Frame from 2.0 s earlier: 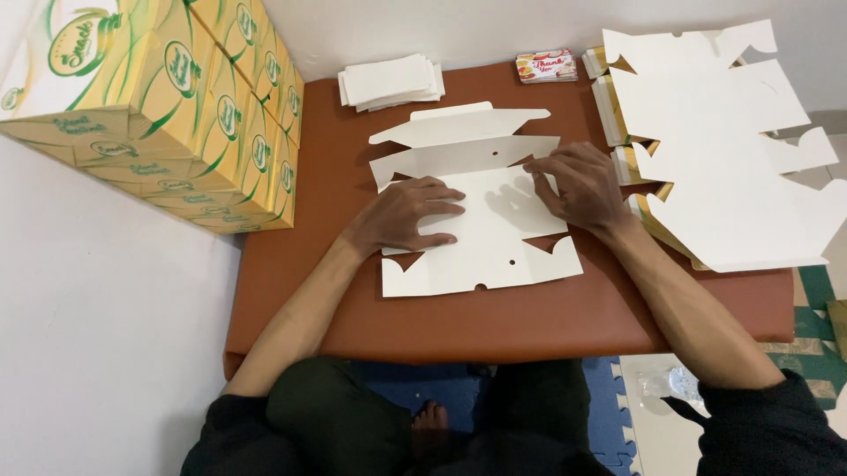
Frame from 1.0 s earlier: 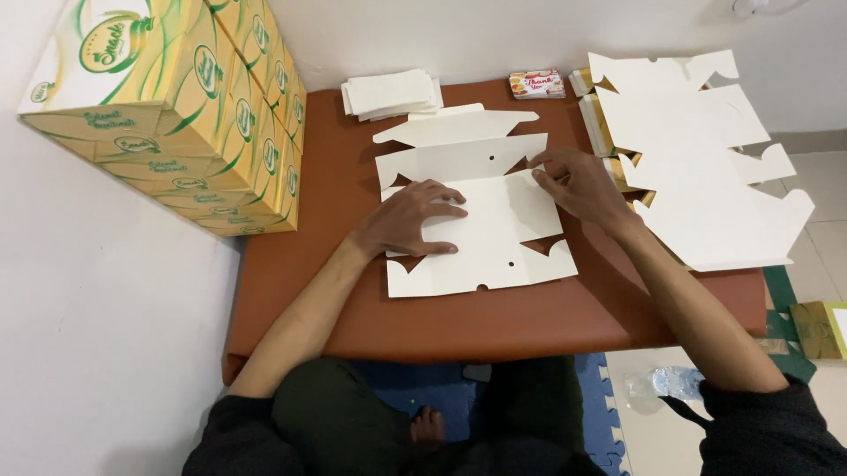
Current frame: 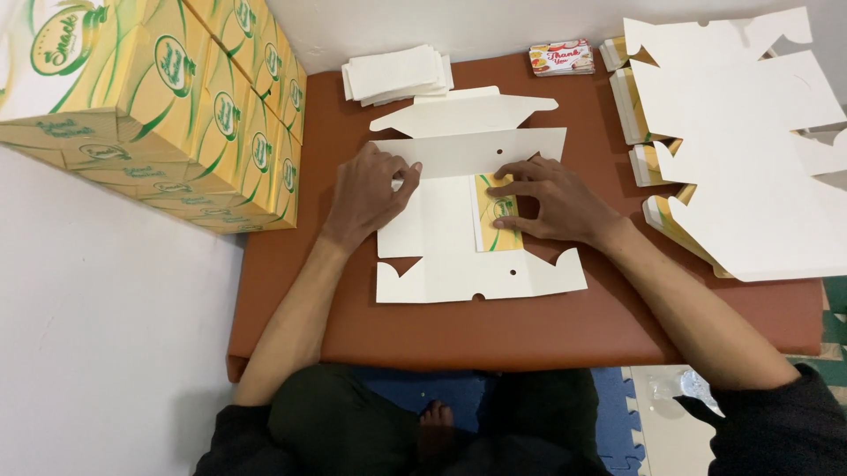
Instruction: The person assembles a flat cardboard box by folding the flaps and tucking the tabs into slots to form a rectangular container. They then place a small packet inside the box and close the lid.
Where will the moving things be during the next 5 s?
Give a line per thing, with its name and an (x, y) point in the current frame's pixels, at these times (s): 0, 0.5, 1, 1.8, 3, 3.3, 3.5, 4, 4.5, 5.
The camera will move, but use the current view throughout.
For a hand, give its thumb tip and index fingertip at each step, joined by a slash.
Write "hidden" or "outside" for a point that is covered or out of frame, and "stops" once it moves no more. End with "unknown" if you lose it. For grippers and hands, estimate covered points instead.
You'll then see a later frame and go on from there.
left hand: (418, 164)/(406, 179) (442, 203)/(441, 182) (446, 198)/(459, 181) (423, 217)/(409, 219) (445, 230)/(452, 205) (450, 234)/(453, 206) (449, 228)/(450, 209) (455, 268)/(458, 275) (396, 256)/(447, 239) (428, 279)/(451, 253)
right hand: (491, 225)/(492, 194) (493, 225)/(492, 194) (494, 221)/(492, 193) (535, 212)/(557, 216) (502, 225)/(477, 206) (489, 237)/(474, 199) (495, 244)/(481, 201) (568, 255)/(543, 251) (502, 289)/(490, 253) (499, 289)/(490, 257)

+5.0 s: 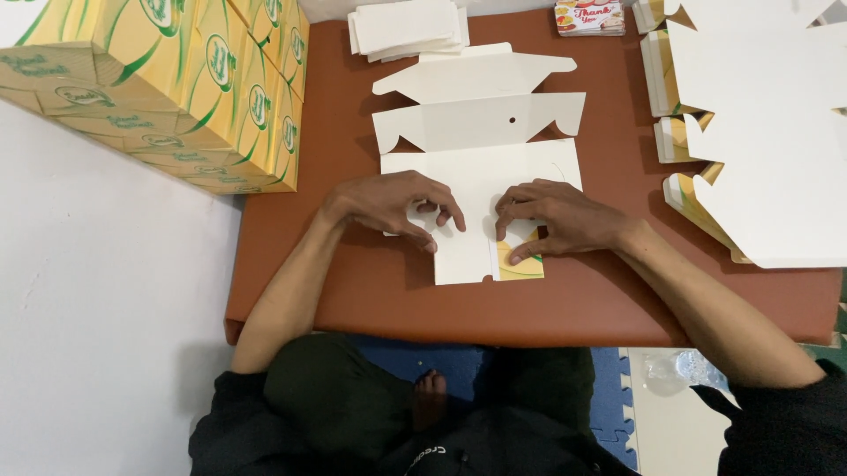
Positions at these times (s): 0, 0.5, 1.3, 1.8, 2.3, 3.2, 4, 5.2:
yellow and white cardboard snack box: (482, 186) (480, 186) (480, 184) (485, 178) (477, 197) (543, 206) (505, 161) (508, 137)
left hand: (433, 252)/(459, 226) (454, 256)/(457, 234) (425, 239)/(427, 265) (450, 177)/(448, 149) (442, 196)/(448, 175) (451, 227)/(467, 177) (416, 169)/(451, 157) (425, 251)/(447, 201)
right hand: (507, 265)/(499, 231) (508, 266)/(497, 234) (542, 210)/(557, 226) (563, 123)/(564, 89) (592, 102)/(577, 81) (661, 223)/(717, 181) (539, 251)/(523, 221) (519, 172)/(529, 161)

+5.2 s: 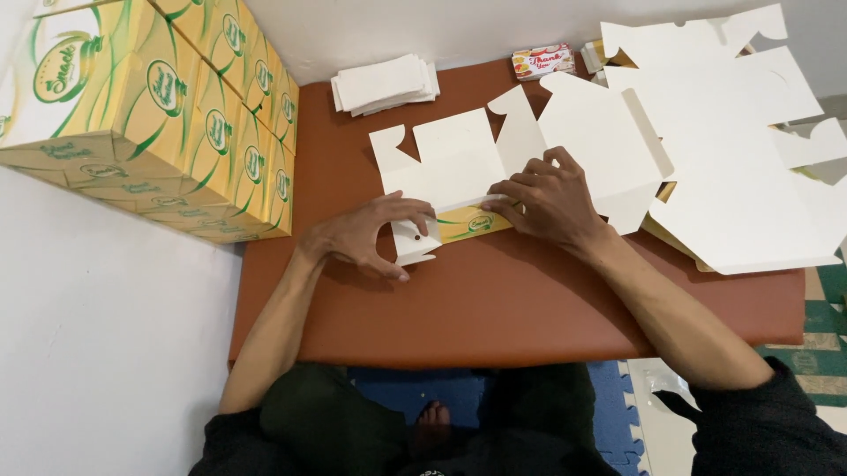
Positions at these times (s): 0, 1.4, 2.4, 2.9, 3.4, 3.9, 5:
yellow and white cardboard snack box: (474, 175) (469, 173) (469, 171) (474, 169) (477, 168) (465, 169) (467, 226)
left hand: (407, 283)/(425, 236) (455, 217)/(455, 208) (461, 229)/(460, 220) (458, 227)/(460, 217) (460, 227)/(460, 217) (461, 229)/(461, 219) (404, 216)/(420, 193)
right hand: (489, 204)/(498, 194) (488, 211)/(496, 205) (483, 217)/(485, 209) (548, 230)/(532, 189) (547, 212)/(547, 202) (502, 215)/(504, 204) (510, 211)/(527, 212)

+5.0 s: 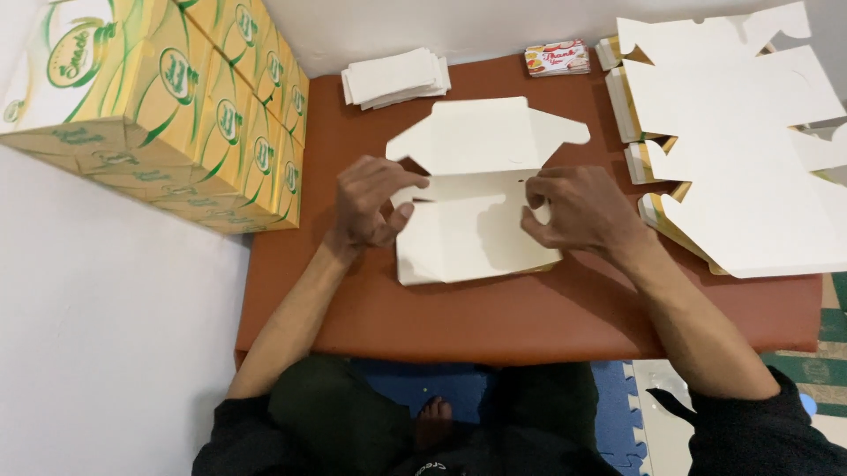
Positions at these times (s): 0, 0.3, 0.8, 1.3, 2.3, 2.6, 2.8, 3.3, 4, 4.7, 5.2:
yellow and white cardboard snack box: (476, 222) (506, 243) (485, 232) (475, 226) (479, 184) (481, 178) (482, 175) (485, 175) (483, 176) (485, 172) (482, 167)
left hand: (413, 211)/(429, 188) (429, 235)/(448, 206) (425, 250)/(434, 241) (414, 230)/(432, 242) (443, 227)/(436, 229) (445, 218)/(442, 217) (451, 224)/(456, 202) (458, 238)/(462, 189) (455, 238)/(465, 187) (450, 222)/(446, 216) (445, 202)/(445, 194)
right hand: (520, 209)/(538, 210) (549, 178)/(528, 178) (544, 201)/(519, 206) (520, 273)/(506, 283) (537, 246)/(541, 238) (514, 222)/(515, 212) (524, 212)/(509, 197) (514, 213)/(513, 199) (506, 211)/(508, 192) (490, 226)/(501, 202) (491, 216)/(504, 207)

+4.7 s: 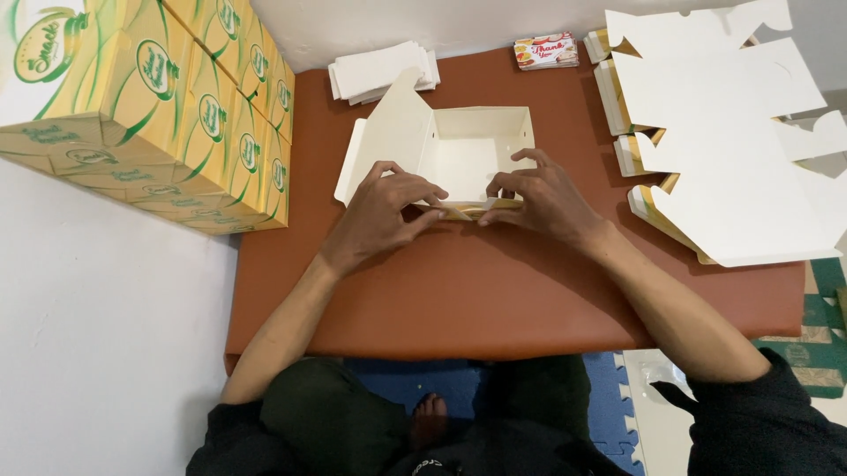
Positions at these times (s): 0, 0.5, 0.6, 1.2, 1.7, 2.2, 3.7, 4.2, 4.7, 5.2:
yellow and white cardboard snack box: (476, 167) (473, 162) (471, 162) (472, 161) (472, 160) (474, 177) (477, 208) (492, 211) (489, 212) (485, 213)
thank you card: (545, 50) (545, 50) (545, 50) (545, 50) (545, 50) (545, 50) (545, 50) (553, 52) (551, 51) (501, 178)
left hand: (442, 218)/(437, 212) (436, 198)/(436, 190) (435, 198)/(435, 190) (446, 196)/(448, 186) (462, 222)/(467, 192) (447, 217)/(465, 215) (477, 89)/(486, 83) (505, 64)/(515, 75) (500, 52)/(511, 66) (455, 195)/(462, 178)
right hand: (482, 221)/(492, 196) (483, 211)/(495, 201) (490, 204)/(499, 201) (484, 207)/(499, 199) (483, 208)/(498, 202) (488, 215)/(495, 189) (512, 177)/(521, 184) (526, 173)/(538, 185) (529, 172)/(522, 175) (529, 163)/(515, 154)

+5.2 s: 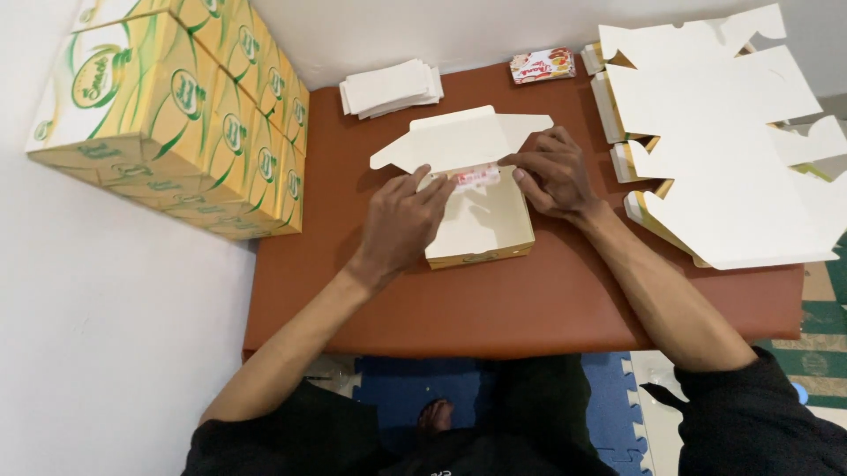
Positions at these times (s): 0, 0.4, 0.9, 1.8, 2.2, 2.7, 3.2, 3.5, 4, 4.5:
yellow and white cardboard snack box: (476, 214) (474, 212) (493, 216) (497, 212) (495, 211) (507, 201) (495, 162) (494, 162) (495, 160) (493, 154)
thank you card: (474, 178) (472, 206) (472, 206) (472, 206) (472, 206) (472, 206) (472, 206) (472, 206) hidden hidden
white paper napkin: (389, 85) (389, 85) (389, 85) (386, 86) (475, 129) (482, 200) (482, 200) (482, 200) hidden hidden
left hand: (447, 198)/(454, 182) (409, 129)/(404, 128) (403, 122)/(396, 146) (353, 103)/(352, 86) (464, 177)/(476, 170) (426, 123)/(402, 98) (423, 125)/(419, 97) (440, 135)/(441, 98) (447, 149)/(450, 122) (453, 206)/(458, 126)
right hand: (516, 167)/(504, 159) (525, 158)/(512, 146) (535, 144)/(527, 118) (540, 139)/(534, 119) (538, 135)/(539, 110) (563, 120)/(579, 88) (555, 116)/(572, 103) (549, 129)/(566, 101) (543, 144)/(546, 118) (540, 184)/(521, 138)

